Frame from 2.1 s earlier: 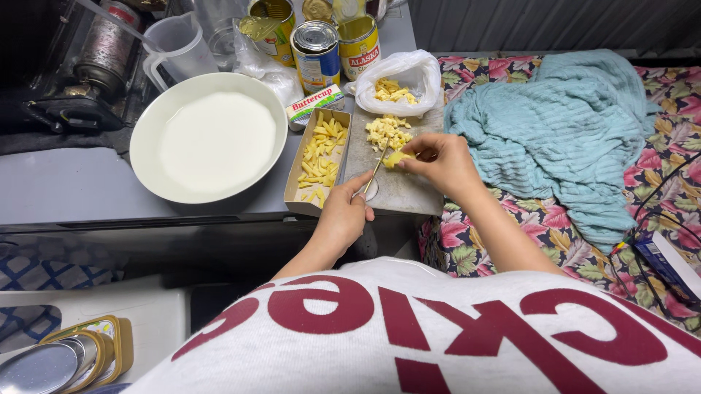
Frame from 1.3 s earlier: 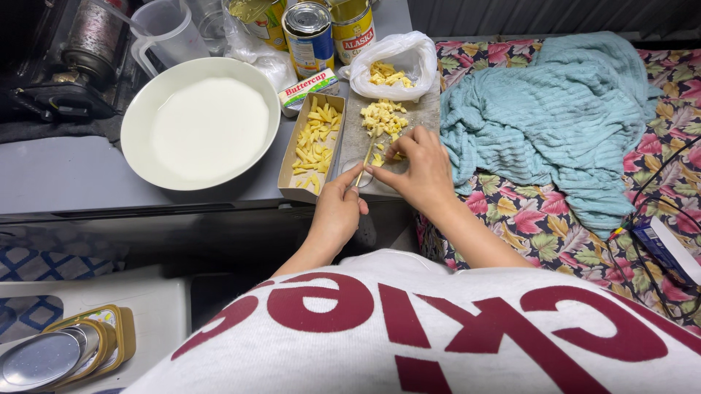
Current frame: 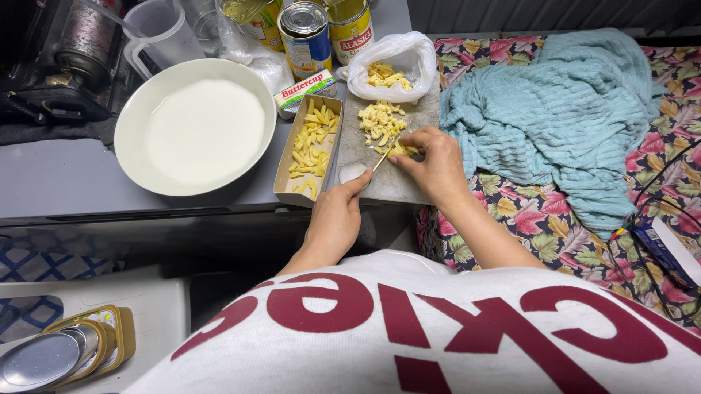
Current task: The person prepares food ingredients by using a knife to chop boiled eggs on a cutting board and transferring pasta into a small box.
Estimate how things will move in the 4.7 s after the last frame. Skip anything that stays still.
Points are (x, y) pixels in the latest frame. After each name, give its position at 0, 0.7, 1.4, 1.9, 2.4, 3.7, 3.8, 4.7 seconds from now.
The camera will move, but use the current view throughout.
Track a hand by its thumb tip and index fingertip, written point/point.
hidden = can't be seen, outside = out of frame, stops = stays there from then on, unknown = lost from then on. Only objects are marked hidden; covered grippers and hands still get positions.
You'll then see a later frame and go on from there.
left hand: (356, 194)/(371, 172) (357, 198)/(383, 159) (353, 180)/(374, 154) (354, 192)/(385, 160) (351, 195)/(380, 161) (353, 199)/(385, 162) (347, 204)/(381, 166) (358, 182)/(386, 154)
right hand: (392, 159)/(402, 142) (401, 156)/(409, 144) (392, 162)/(410, 138) (402, 151)/(408, 145) (404, 150)/(411, 143) (408, 152)/(413, 145) (408, 152)/(413, 145) (409, 144)/(411, 137)

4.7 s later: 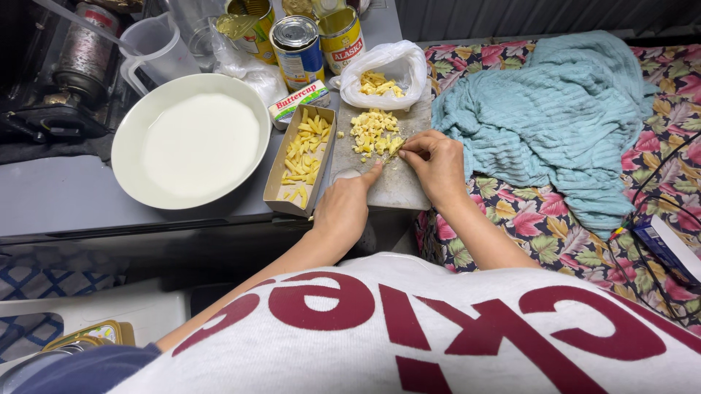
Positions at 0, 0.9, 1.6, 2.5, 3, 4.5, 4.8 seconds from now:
gold metal utensil used as a knife: (383, 160) (378, 131) (287, 134) (268, 132) (381, 160) (387, 161) (386, 166)
left hand: (353, 192)/(381, 164) (349, 151)/(372, 135) (270, 163)/(285, 143) (253, 163)/(265, 142) (358, 188)/(376, 167) (354, 194)/(381, 165) (350, 199)/(380, 171)
right hand: (403, 153)/(405, 146) (382, 138)/(383, 116) (344, 102)/(344, 101) (308, 125)/(302, 113) (402, 163)/(409, 151) stops

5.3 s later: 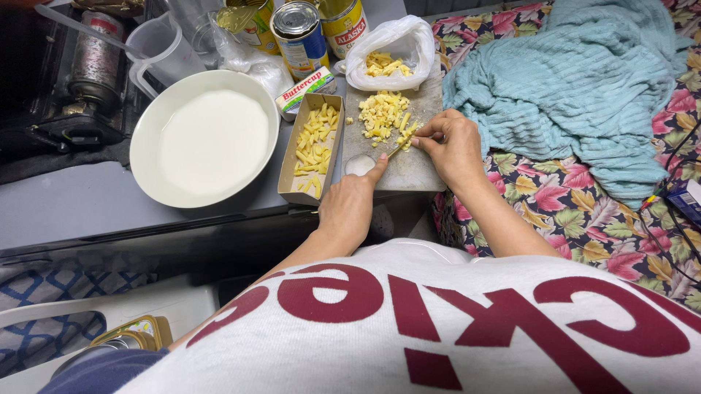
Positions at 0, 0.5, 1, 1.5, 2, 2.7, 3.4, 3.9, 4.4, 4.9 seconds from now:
gold metal utensil used as a knife: (394, 151) (401, 138) (408, 137) (398, 142) (405, 137) (399, 146) (403, 138) (401, 140) (384, 125) (391, 134)
left hand: (356, 192)/(385, 156) (371, 172)/(393, 144) (369, 178)/(397, 146) (360, 180)/(389, 144) (373, 170)/(397, 143) (361, 191)/(388, 148) (369, 184)/(393, 147) (363, 189)/(388, 145) (365, 157)/(377, 132) (366, 165)/(381, 142)
right hand: (416, 142)/(420, 134) (416, 138)/(421, 128) (419, 136)/(423, 130) (420, 134)/(421, 126) (424, 134)/(427, 127) (424, 132)/(426, 124) (418, 132)/(419, 124) (421, 130)/(421, 124) (425, 119)/(421, 108) (413, 126)/(415, 112)

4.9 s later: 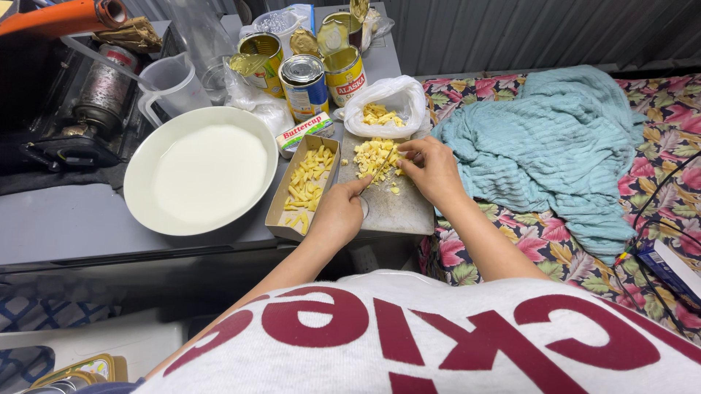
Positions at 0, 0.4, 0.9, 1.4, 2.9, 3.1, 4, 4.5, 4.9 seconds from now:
gold metal utensil used as a knife: (379, 170) (377, 174) (378, 178) (361, 164) (252, 169) (257, 161) (300, 165) (358, 166) (353, 174)
left hand: (355, 197)/(369, 176) (356, 198)/(371, 179) (352, 207)/(369, 183) (343, 192)/(355, 170) (237, 196)/(249, 175) (239, 196)/(252, 174) (291, 186)/(304, 164) (342, 191)/(354, 172) (333, 205)/(345, 185)
right hand: (400, 164)/(402, 151) (393, 167)/(402, 159) (394, 169)/(399, 162) (388, 161)/(389, 152) (274, 195)/(286, 173) (280, 193)/(285, 174) (352, 153)/(357, 147) (383, 180)/(383, 167) (388, 187)/(394, 162)

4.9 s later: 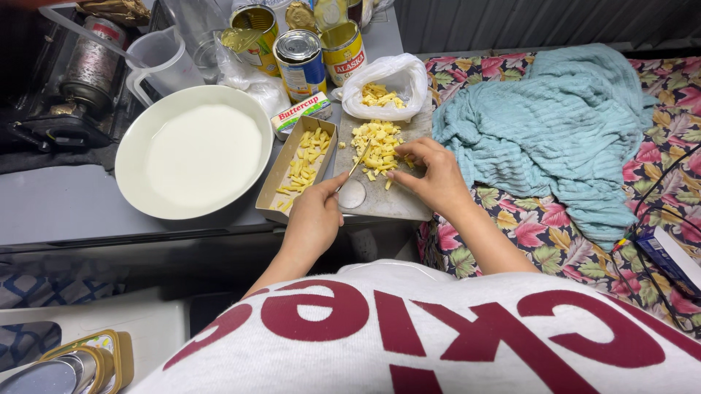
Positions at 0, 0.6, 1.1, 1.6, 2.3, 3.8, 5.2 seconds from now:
gold metal utensil used as a knife: (356, 163) (362, 177) (366, 178) (371, 178) (379, 177) (375, 167) (383, 179)
left hand: (334, 195)/(348, 174) (342, 203)/(356, 184) (347, 204)/(361, 183) (350, 207)/(363, 187) (347, 221)/(367, 181) (357, 185)/(369, 170) (356, 202)/(371, 189)
right hand: (391, 177)/(398, 152) (385, 183)/(390, 155) (392, 181)/(394, 160) (387, 175)/(396, 162) (390, 173)/(397, 167) (400, 166)/(403, 159) (405, 171)/(408, 164)

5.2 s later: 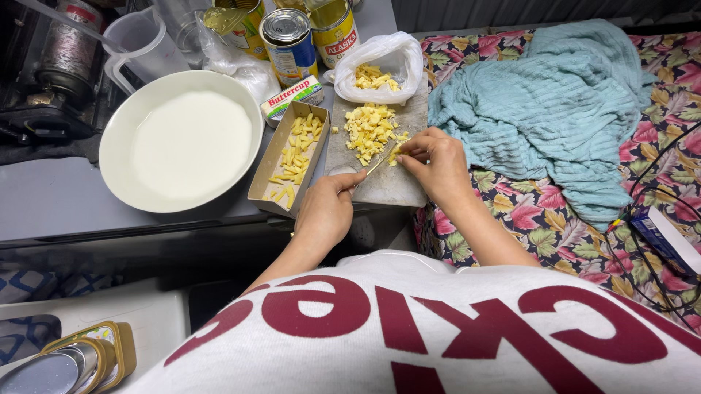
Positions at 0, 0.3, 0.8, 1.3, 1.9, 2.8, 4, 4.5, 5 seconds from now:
gold metal utensil used as a knife: (376, 165) (376, 169) (376, 158) (363, 147) (286, 149) (288, 99) (292, 192) (292, 192) hidden
white plastic bag with yellow food pieces: (378, 71) (378, 71) (378, 71) (378, 71) (378, 71) (378, 71) (397, 83) (403, 47) (395, 22)
left hand: (348, 190)/(364, 176) (351, 185)/(367, 172) (350, 176)/(365, 164) (332, 168)/(347, 159) (257, 172)/(269, 161) (264, 129)/(262, 124) (351, 96)/(365, 56) (392, 38)/(388, 39) (400, 56)/(403, 22)
right hand: (399, 157)/(402, 149) (398, 158)/(402, 151) (408, 156)/(412, 136) (393, 137)/(391, 121) (359, 151)/(367, 144) (349, 127)/(346, 110) (403, 118)/(441, 58) (420, 40)/(418, 34) (409, 11)/(403, 3)

